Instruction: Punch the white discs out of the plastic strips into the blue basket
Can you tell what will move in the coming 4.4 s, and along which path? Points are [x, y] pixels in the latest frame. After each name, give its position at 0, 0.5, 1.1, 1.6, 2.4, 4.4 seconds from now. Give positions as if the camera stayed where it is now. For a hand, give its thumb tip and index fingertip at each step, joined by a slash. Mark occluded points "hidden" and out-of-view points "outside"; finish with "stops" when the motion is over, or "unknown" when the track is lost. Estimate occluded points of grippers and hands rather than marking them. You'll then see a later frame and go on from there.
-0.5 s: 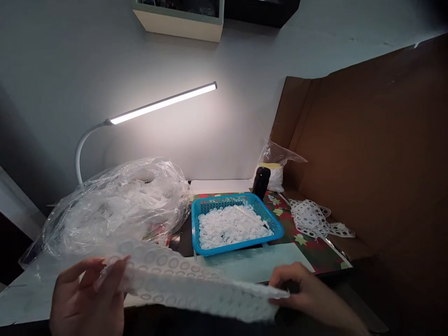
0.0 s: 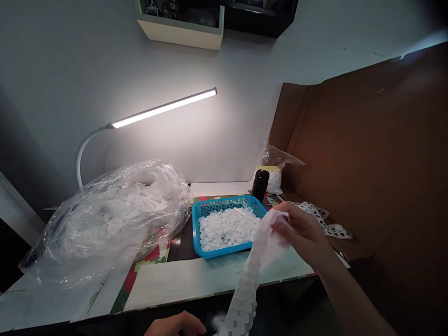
translucent plastic strip of white discs: [251, 275] [255, 267] [237, 225] [232, 225] [236, 227] [231, 230]
right hand: [273, 223]/[270, 225] [240, 218]/[244, 217] [240, 197]/[234, 197] [226, 196]/[228, 197] [228, 192]/[229, 194] [239, 259]/[238, 256]

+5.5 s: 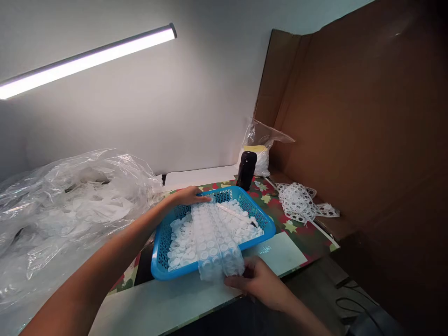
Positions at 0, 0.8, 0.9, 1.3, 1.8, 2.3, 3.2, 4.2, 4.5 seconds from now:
translucent plastic strip of white discs: [216, 239] [214, 235] [214, 236] [211, 236] [216, 253] [218, 260] [214, 228] [214, 234] [214, 237]
blue plastic basket: [214, 231] [212, 228] [214, 229] [213, 229] [216, 231] [216, 231] [214, 219] [214, 222] [215, 224]
left hand: [211, 200]/[197, 201] [210, 199]/[198, 202] [210, 199]/[199, 200] [211, 192]/[208, 190] [218, 250]/[208, 242] [210, 303]/[207, 276] [195, 252]/[214, 234] [199, 261]/[215, 243] [198, 266]/[216, 249]
right hand: [229, 280]/[234, 285] [223, 268]/[226, 281] [222, 275]/[220, 274] [218, 278]/[216, 269] [226, 306]/[224, 296] [241, 328]/[236, 311] [240, 302]/[233, 279] [235, 300]/[233, 298] [225, 286]/[213, 268]

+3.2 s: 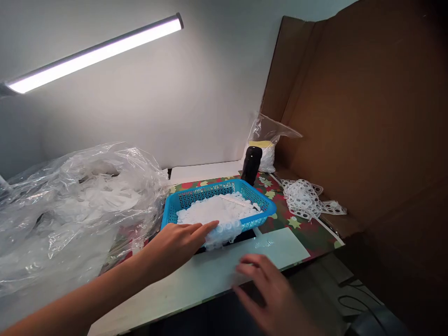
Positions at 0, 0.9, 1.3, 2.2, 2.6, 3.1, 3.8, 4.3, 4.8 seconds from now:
translucent plastic strip of white discs: [218, 219] [217, 226] [217, 228] [221, 224] [221, 211] [219, 224] [218, 235] stops
blue plastic basket: [218, 211] [218, 214] [219, 216] [223, 213] [222, 204] [222, 214] [220, 227] stops
left hand: [199, 241]/[217, 225] [203, 250]/[218, 233] [202, 255]/[219, 239] [206, 246]/[216, 222] [209, 227]/[216, 204] [204, 249]/[215, 230] [207, 249]/[209, 231] [210, 204]/[209, 205] [209, 201]/[207, 204]
right hand: [241, 289]/[235, 268] [236, 287]/[234, 286] [227, 274]/[215, 257] unknown

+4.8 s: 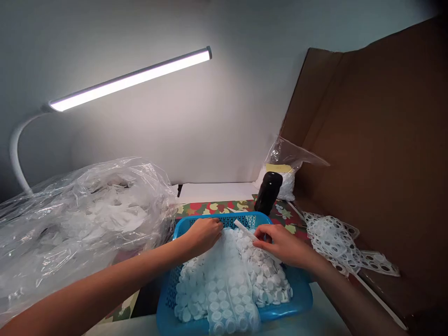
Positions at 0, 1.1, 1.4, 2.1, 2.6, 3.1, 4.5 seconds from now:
translucent plastic strip of white discs: [230, 280] [221, 249] [221, 246] [222, 248] [221, 254] stops
white craft knife: [246, 231] [242, 183] [243, 182] [231, 186] [221, 200] [219, 205] [220, 199]
left hand: [220, 231]/[217, 234] [217, 207]/[225, 213] [217, 205]/[226, 211] [218, 211]/[224, 212] [215, 212]/[218, 214] [215, 212]/[206, 217] [215, 211]/[206, 216]
right hand: [255, 240]/[256, 242] [242, 190]/[242, 195] [244, 188]/[245, 193] [240, 197]/[236, 196] [228, 213]/[222, 213] [227, 218]/[219, 217] [228, 211]/[222, 208]

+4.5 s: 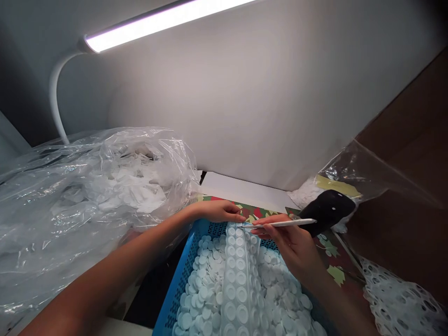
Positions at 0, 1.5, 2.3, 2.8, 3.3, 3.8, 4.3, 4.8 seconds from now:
white craft knife: [281, 224] [283, 224] [274, 242] [280, 237] [311, 234] [321, 229] [294, 225] [295, 231]
left hand: [246, 220]/[231, 221] [247, 220]/[232, 222] [247, 221]/[234, 223] [246, 222]/[262, 219] [245, 221]/[258, 226] stops
right hand: [269, 230]/[260, 223] [271, 230]/[263, 227] [263, 234]/[257, 226] [269, 223]/[264, 226] [293, 212]/[285, 201] [285, 223]/[274, 215] [272, 232]/[264, 229] [265, 236]/[264, 238]

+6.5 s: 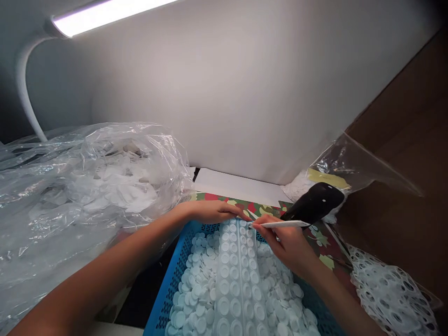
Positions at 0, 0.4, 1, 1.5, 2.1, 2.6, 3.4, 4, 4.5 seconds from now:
white craft knife: [280, 224] [287, 224] [297, 217] [288, 223] [297, 224] [285, 233] [282, 234] [273, 233] [261, 218]
right hand: [260, 228]/[257, 232] [264, 229]/[258, 231] [269, 222]/[264, 226] [264, 231]/[261, 238] [270, 229]/[263, 232] [260, 237]/[253, 237] [260, 236]/[248, 230] [256, 235]/[243, 234] [241, 229]/[234, 233]

